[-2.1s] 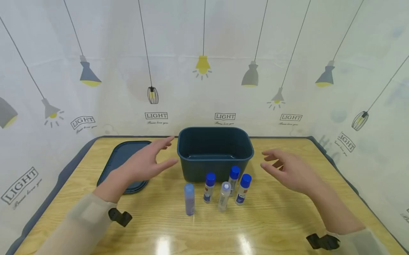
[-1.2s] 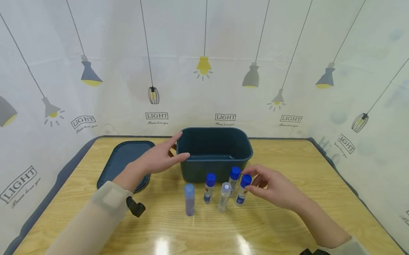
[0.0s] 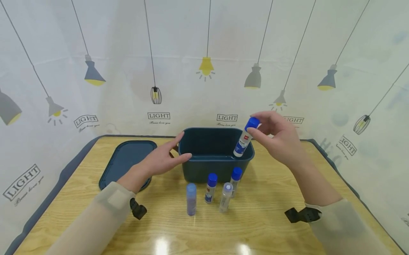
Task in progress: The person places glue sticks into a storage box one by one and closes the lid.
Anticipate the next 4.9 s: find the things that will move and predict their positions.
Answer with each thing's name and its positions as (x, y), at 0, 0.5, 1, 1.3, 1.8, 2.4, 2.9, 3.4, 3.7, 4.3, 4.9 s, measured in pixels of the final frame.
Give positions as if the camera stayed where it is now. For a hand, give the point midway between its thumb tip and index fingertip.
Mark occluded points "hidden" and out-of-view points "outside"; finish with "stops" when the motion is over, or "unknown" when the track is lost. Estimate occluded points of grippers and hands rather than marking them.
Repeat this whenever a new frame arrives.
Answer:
white glue stick with blue cap: (246, 137) (224, 138) (212, 141) (207, 143) (203, 146) stops
right hand: (247, 125) (225, 126) (212, 131) (207, 134) (203, 138) (201, 139) (201, 138) (201, 136) (202, 131) (215, 129) (237, 158)

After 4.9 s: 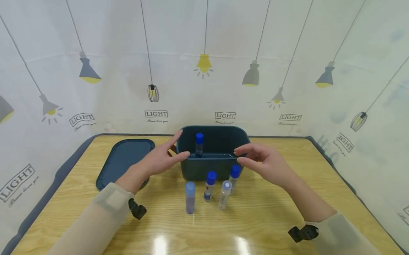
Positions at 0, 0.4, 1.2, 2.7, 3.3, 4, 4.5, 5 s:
white glue stick with blue cap: (234, 178) (234, 178) (234, 178) (251, 155) (244, 138) (224, 131) (216, 138) (216, 142)
right hand: (236, 156) (238, 170) (234, 170) (253, 143) (245, 127) (225, 122) (217, 128) (216, 133)

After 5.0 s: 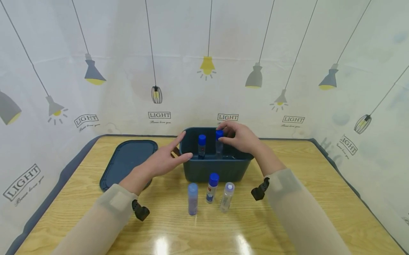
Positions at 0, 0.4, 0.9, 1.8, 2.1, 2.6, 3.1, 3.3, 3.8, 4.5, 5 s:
clear glue stick: (228, 197) (228, 197) (228, 197) (228, 197) (228, 197) (228, 197) (228, 197) (228, 197) (227, 197) (233, 196) (245, 181)
right hand: (218, 134) (219, 137) (218, 139) (219, 133) (227, 121) (241, 139) (237, 174) (233, 183) (229, 187) (234, 185) (246, 170)

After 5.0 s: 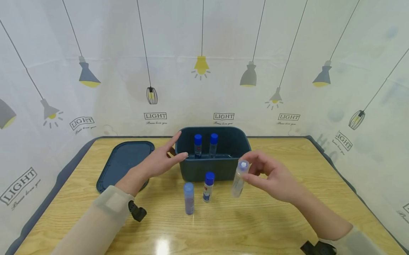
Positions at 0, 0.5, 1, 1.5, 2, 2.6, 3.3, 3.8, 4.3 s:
clear glue stick: (240, 179) (247, 149) (241, 130) (230, 137) (226, 142) (226, 146) stops
right hand: (241, 168) (249, 137) (241, 119) (230, 127) (226, 132) (226, 138) (226, 138) (226, 136) (231, 128)

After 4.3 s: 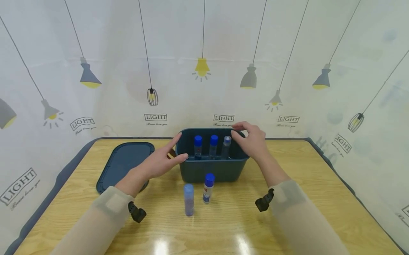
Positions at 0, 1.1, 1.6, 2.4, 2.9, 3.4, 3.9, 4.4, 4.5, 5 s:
white glue stick with blue cap: (208, 188) (208, 188) (208, 188) (208, 188) (218, 180) (224, 157) (228, 137) (226, 139) (222, 142) (209, 149)
right hand: (231, 129) (226, 166) (213, 178) (210, 179) (219, 171) (228, 147) (230, 127) (226, 127) (222, 131) (208, 142)

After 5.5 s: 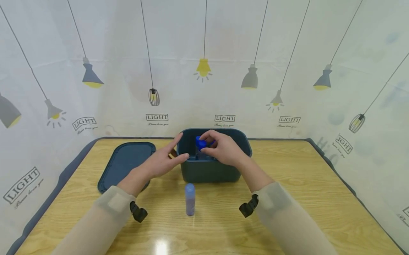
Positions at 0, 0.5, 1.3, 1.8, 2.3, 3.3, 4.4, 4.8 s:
right hand: (201, 145) (200, 148) (199, 149) (199, 148) (199, 145) (193, 168) (189, 189) (191, 189)

